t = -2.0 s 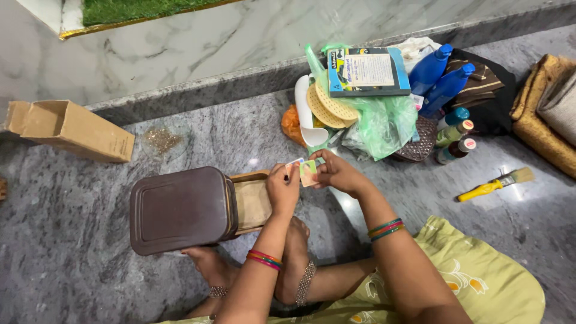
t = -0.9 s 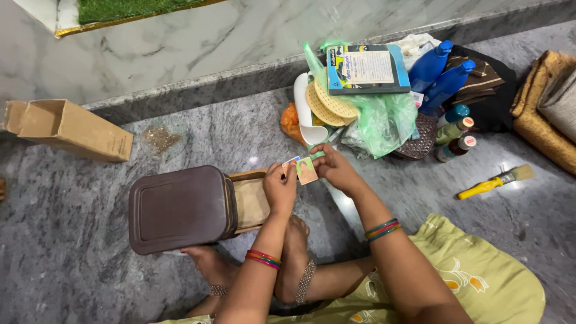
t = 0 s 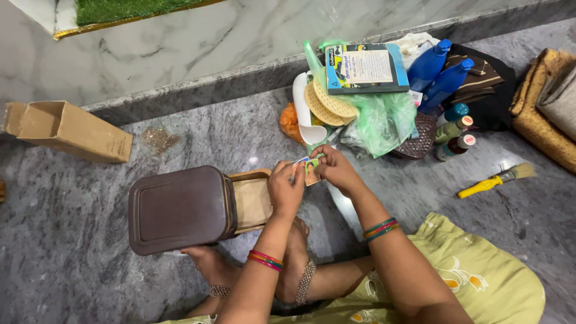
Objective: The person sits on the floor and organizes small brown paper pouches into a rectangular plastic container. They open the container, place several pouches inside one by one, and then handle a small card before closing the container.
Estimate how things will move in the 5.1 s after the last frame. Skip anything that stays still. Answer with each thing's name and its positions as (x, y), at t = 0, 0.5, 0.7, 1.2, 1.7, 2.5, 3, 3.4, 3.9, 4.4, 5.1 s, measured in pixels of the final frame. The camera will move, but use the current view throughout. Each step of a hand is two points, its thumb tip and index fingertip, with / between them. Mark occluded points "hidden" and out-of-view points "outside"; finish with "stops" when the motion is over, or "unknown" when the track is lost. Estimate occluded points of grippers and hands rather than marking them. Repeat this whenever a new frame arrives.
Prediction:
small photo with green background: (311, 172) (310, 170) (310, 168) (313, 175) (320, 174) (323, 162) (315, 159) (314, 159) hidden hidden hidden
small photo with blue background: (300, 164) (295, 164) (295, 164) (302, 167) (304, 166) (307, 169) (297, 165) (295, 164) (300, 167) (302, 172) (278, 190)
left hand: (301, 166)/(297, 168) (298, 163)/(295, 164) (296, 163)/(296, 163) (295, 161)/(297, 171) (302, 171)/(299, 159) (303, 170)/(302, 162) (293, 166)/(286, 155) (292, 165)/(289, 155) (296, 166)/(292, 154) (274, 175)/(271, 166) (271, 206)/(264, 182)
right hand: (315, 170)/(311, 157) (315, 166)/(311, 153) (308, 167)/(307, 154) (307, 162)/(306, 167) (316, 162)/(314, 165) (322, 156)/(318, 153) (318, 160)/(322, 149) (319, 159)/(319, 151) (306, 168)/(305, 165) (304, 169)/(305, 166) (282, 191)/(280, 177)

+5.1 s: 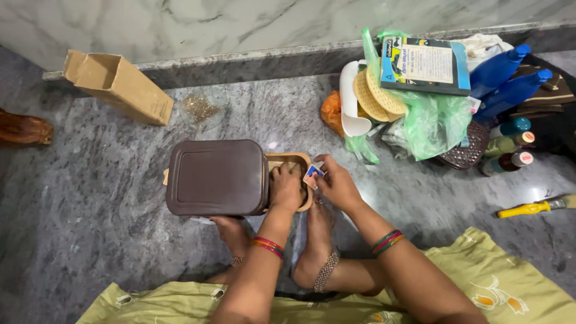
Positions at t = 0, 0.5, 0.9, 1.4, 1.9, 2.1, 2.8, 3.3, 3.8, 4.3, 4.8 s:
small photo with blue background: (313, 176) (311, 188) (312, 188) (312, 188) (312, 189) (312, 189) (313, 186) hidden hidden hidden hidden
folded brown paper liner: (275, 168) (273, 172) (275, 170) (275, 171) (274, 173) (274, 172) (292, 178) (287, 184) (290, 190) (276, 182) (283, 172)
left hand: (302, 191)/(298, 166) (301, 186)/(301, 178) (296, 189)/(298, 181) (295, 185)/(297, 177) (299, 181)/(296, 170) (298, 181)/(293, 170) (291, 185)/(287, 177) (287, 183)/(281, 178) (284, 182)/(287, 170) (290, 199)/(303, 177) (185, 158)/(165, 146)
right hand: (318, 178)/(318, 163) (319, 190)/(307, 186) (318, 189)/(307, 185) (319, 189)/(307, 185) (319, 189)/(308, 185) (318, 189)/(308, 186) (318, 185)/(316, 176) (307, 179)/(306, 170) (314, 179)/(309, 170) (307, 186)/(309, 172) (313, 175)/(319, 161)

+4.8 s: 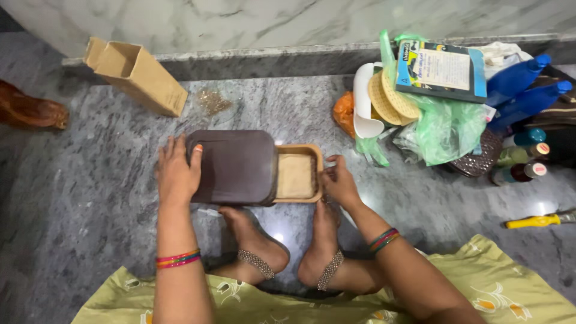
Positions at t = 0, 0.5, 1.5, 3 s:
brown plastic container with tan drawer: (231, 167) (274, 161) (291, 153) (243, 157)
bunch of paper pouches and cards: hidden (170, 174) (180, 162) (156, 164)
left hand: (199, 149)/(181, 136) (241, 153)/(219, 137) (193, 164)/(154, 165) (180, 154)/(176, 144)
right hand: (323, 175)/(330, 160) (354, 153)/(358, 143) (356, 155)/(360, 148) (157, 136)/(152, 103)

